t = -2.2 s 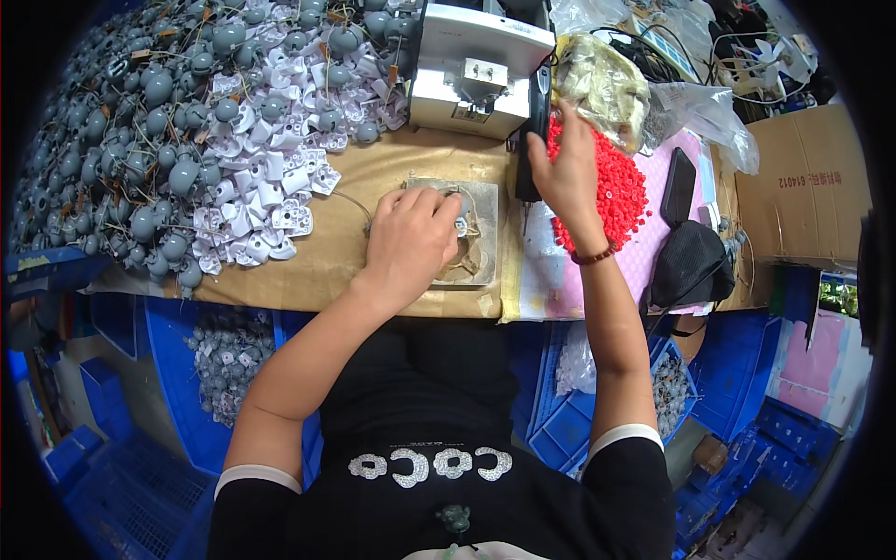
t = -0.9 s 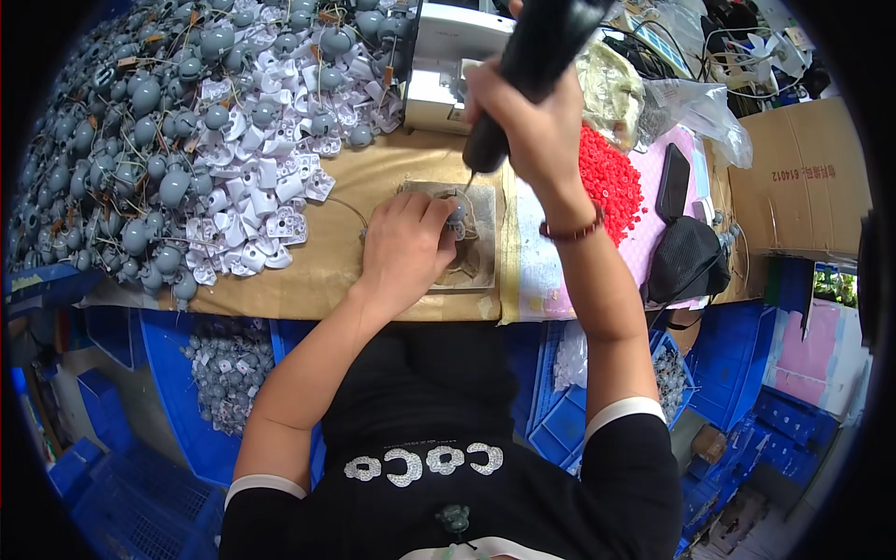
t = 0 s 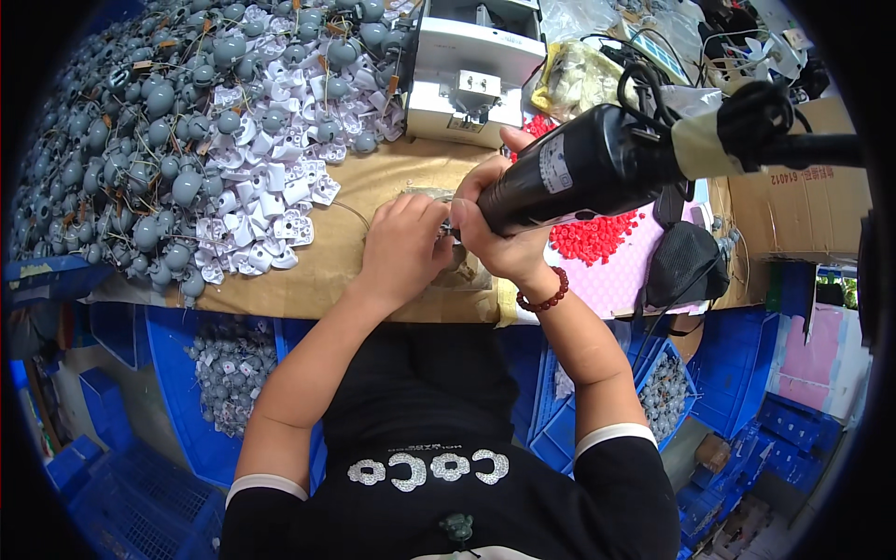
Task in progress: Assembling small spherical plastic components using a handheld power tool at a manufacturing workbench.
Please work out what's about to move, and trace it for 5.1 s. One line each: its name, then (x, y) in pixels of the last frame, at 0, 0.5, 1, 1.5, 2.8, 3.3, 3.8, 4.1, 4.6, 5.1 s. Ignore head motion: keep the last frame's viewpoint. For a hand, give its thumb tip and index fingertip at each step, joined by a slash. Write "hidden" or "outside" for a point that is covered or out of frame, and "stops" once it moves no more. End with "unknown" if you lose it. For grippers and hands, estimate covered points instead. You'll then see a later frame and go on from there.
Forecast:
black electric screwdriver: (581, 168) (597, 131) (533, 122) stops
gray wired ball assembly: (447, 227) (457, 217) (458, 226) (470, 217) hidden hidden hidden hidden hidden hidden
gray wired ball assembly: hidden hidden hidden hidden hidden hidden (386, 81) (410, 211) (424, 285) (430, 260)
white plastic shell: hidden hidden hidden hidden (427, 232) (444, 230) (448, 233) (448, 233) (445, 228) (444, 224)
left hand: (446, 242)/(446, 219) (447, 238)/(444, 209) (447, 247)/(448, 217) (438, 239)/(453, 205) (419, 243)/(424, 225) (394, 153)/(399, 134) (367, 57)/(374, 47) (441, 156)/(436, 154) (432, 298)/(429, 262) (420, 268)/(438, 231)
right hand: (454, 208)/(492, 148) (489, 167)/(531, 105) (482, 202)/(491, 179) (544, 158)/(526, 156) (511, 212)/(516, 204) (453, 245)/(456, 239) (470, 214)/(474, 185) (462, 164)/(457, 129) (467, 251)/(452, 234) (473, 265)/(453, 240)

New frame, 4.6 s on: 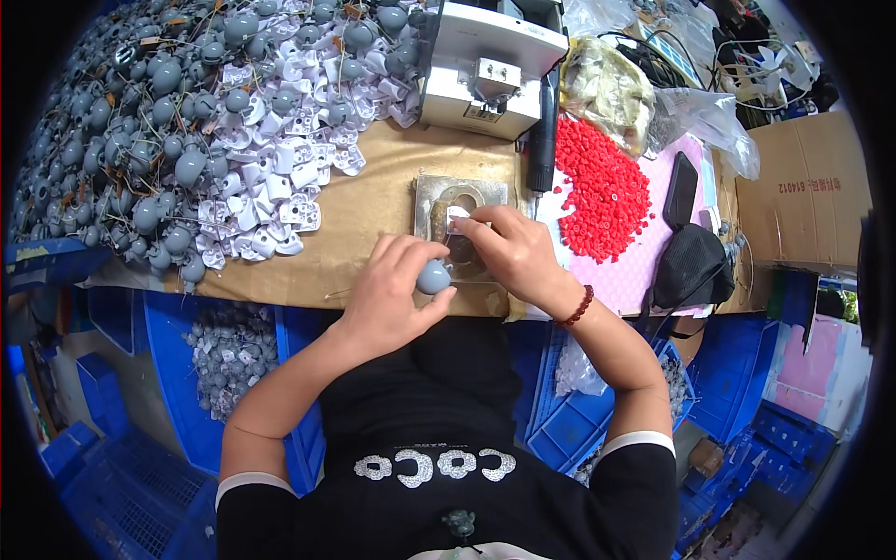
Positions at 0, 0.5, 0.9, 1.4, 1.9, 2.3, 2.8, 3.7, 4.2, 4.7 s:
black electric screwdriver: (543, 133) (543, 133) (543, 133) (543, 133) (543, 133) (543, 133) (550, 123) (538, 19) (602, 96) (595, 121)
gray wired ball assembly: (433, 276) (439, 251) (499, 238) (515, 194) (468, 207) (478, 203) (467, 206) stops
left hand: (440, 290)/(439, 252) (429, 259)/(449, 221) (441, 247)/(457, 221) (441, 246)/(457, 221) (444, 248)/(450, 233) (459, 235)/(467, 201) (456, 229)/(465, 201) (458, 228)/(462, 201) stops
right hand: (478, 243)/(464, 224) (484, 257)/(464, 231) (532, 248)/(530, 237) (517, 207)/(516, 176) (466, 223)/(474, 190) (472, 212)/(479, 172) (542, 129)/(571, 97) (477, 36)/(491, 24) (478, 149)/(504, 141) (478, 162)/(499, 154)

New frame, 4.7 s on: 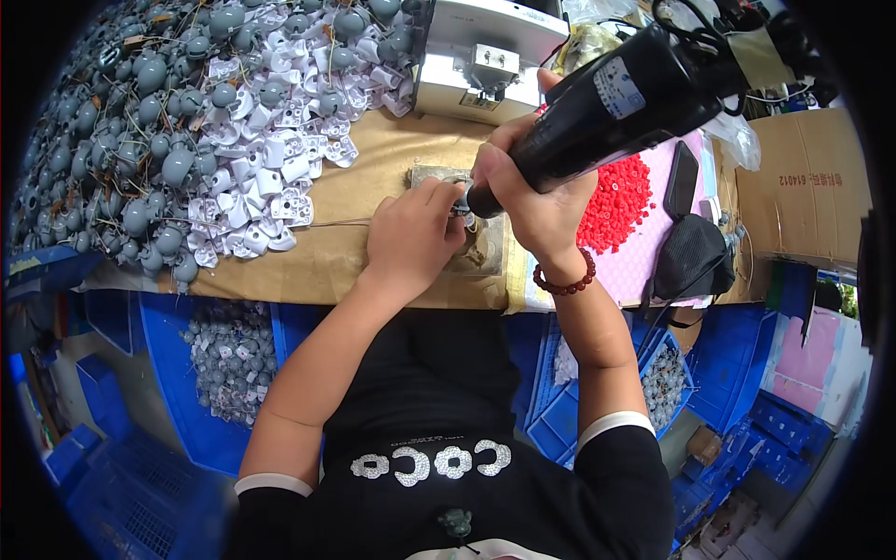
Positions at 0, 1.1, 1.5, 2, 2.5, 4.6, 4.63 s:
black electric screwdriver: (602, 112) (614, 102) (550, 118) stops
gray wired ball assembly: (459, 199) (461, 196) (469, 206) (469, 231) hidden hidden hidden
left hand: (456, 222)/(457, 196) (457, 219)/(453, 185) (454, 227)/(458, 200) (437, 255)/(454, 223) (307, 222)/(324, 197) (406, 25)/(394, 8) (412, 18)/(399, 4)
right hand: (477, 154)/(499, 145) (534, 118)/(563, 94) (507, 174)/(519, 148) (552, 131)/(530, 137) (564, 185)/(560, 180) (465, 229)/(462, 217) (464, 229)/(461, 217)

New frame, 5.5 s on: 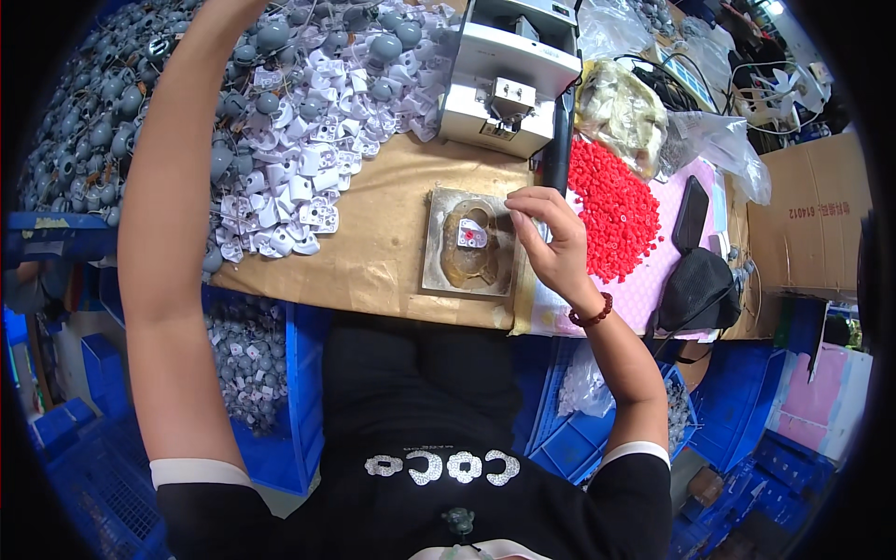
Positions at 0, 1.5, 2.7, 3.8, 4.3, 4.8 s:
gray wired ball assembly: hidden (372, 150) (422, 256) (418, 233) (543, 244) (514, 213)
left hand: outside (330, 83)/(354, 69) (439, 209)/(470, 201) (462, 267)/(477, 234) stops
right hand: (517, 218)/(510, 206) (453, 175)/(449, 167) (512, 240)/(487, 200) (522, 254)/(504, 238) (537, 249)/(539, 231) (516, 223)/(500, 203)

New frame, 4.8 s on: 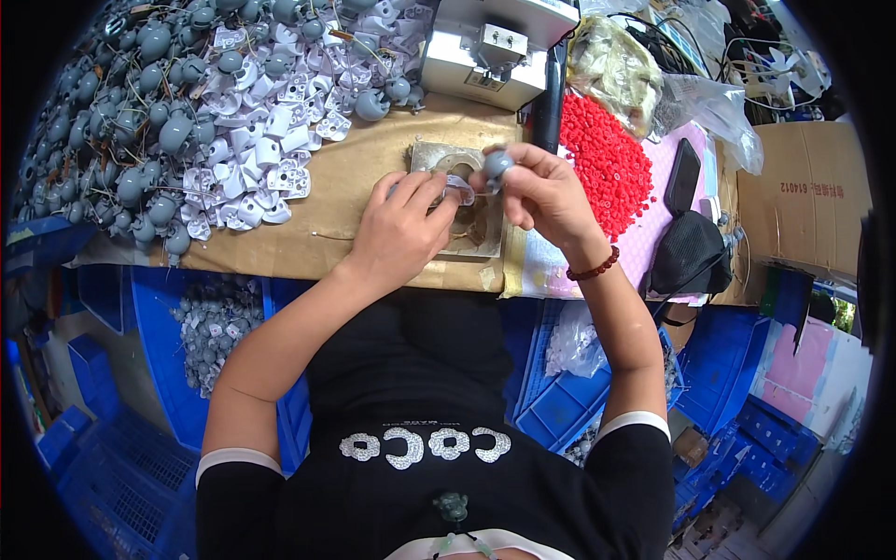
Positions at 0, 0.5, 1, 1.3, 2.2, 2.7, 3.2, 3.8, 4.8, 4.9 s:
black electric screwdriver: (549, 104) (549, 104) (550, 100) (684, 69) (616, 68) (618, 110) (603, 117) (549, 112) stops
gray wired ball assembly: (497, 167) (462, 171) (468, 173) (467, 172) (464, 180) (458, 187) (456, 189) (467, 184) hidden hidden
left hand: (442, 222)/(454, 197) (445, 211)/(454, 183) (454, 198)/(463, 172) (455, 200)/(462, 173) (455, 198)/(457, 172) (455, 202)/(457, 178) (453, 202)/(460, 175) (452, 205)/(453, 178) (327, 154)/(347, 133) (339, 141)/(356, 124)
right hand: (501, 177)/(482, 156) (455, 188)/(478, 166) (534, 106)/(570, 75) (636, 64)/(673, 33) (476, 104)/(501, 103) (473, 150)/(523, 69) (468, 159)/(509, 84) (510, 150)/(524, 123) (572, 185)/(572, 184) (572, 184)/(572, 184)

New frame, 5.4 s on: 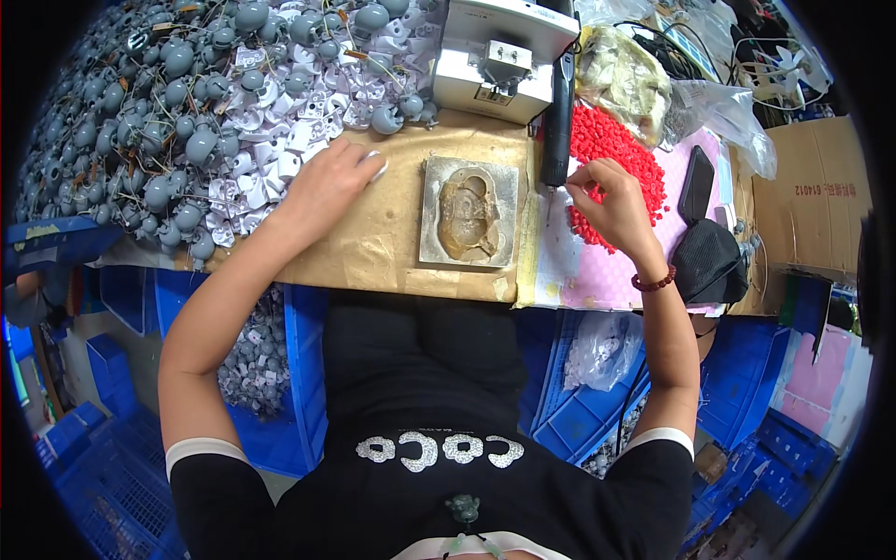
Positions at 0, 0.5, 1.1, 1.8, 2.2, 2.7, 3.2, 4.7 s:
gray wired ball assembly: (386, 119) (386, 119) (404, 121) (416, 239) (428, 245) (444, 255) (463, 236) (475, 185)
white plastic shell: (377, 167) (467, 205) (466, 201) (468, 203) (470, 203) (464, 201) stops
left hand: (365, 185)/(378, 168) (468, 218)/(472, 193) (410, 108)/(402, 101) (475, 171)/(487, 207) (431, 219)/(449, 217) (451, 264)/(460, 236) (444, 236)/(468, 200) (451, 232)/(464, 207)
right hand: (574, 191)/(578, 188) (486, 214)/(490, 206) (478, 220)/(476, 209) (511, 194)/(519, 125) (493, 232)/(485, 216) (486, 229)/(474, 213) (493, 232)/(480, 219) (465, 198)/(492, 183)

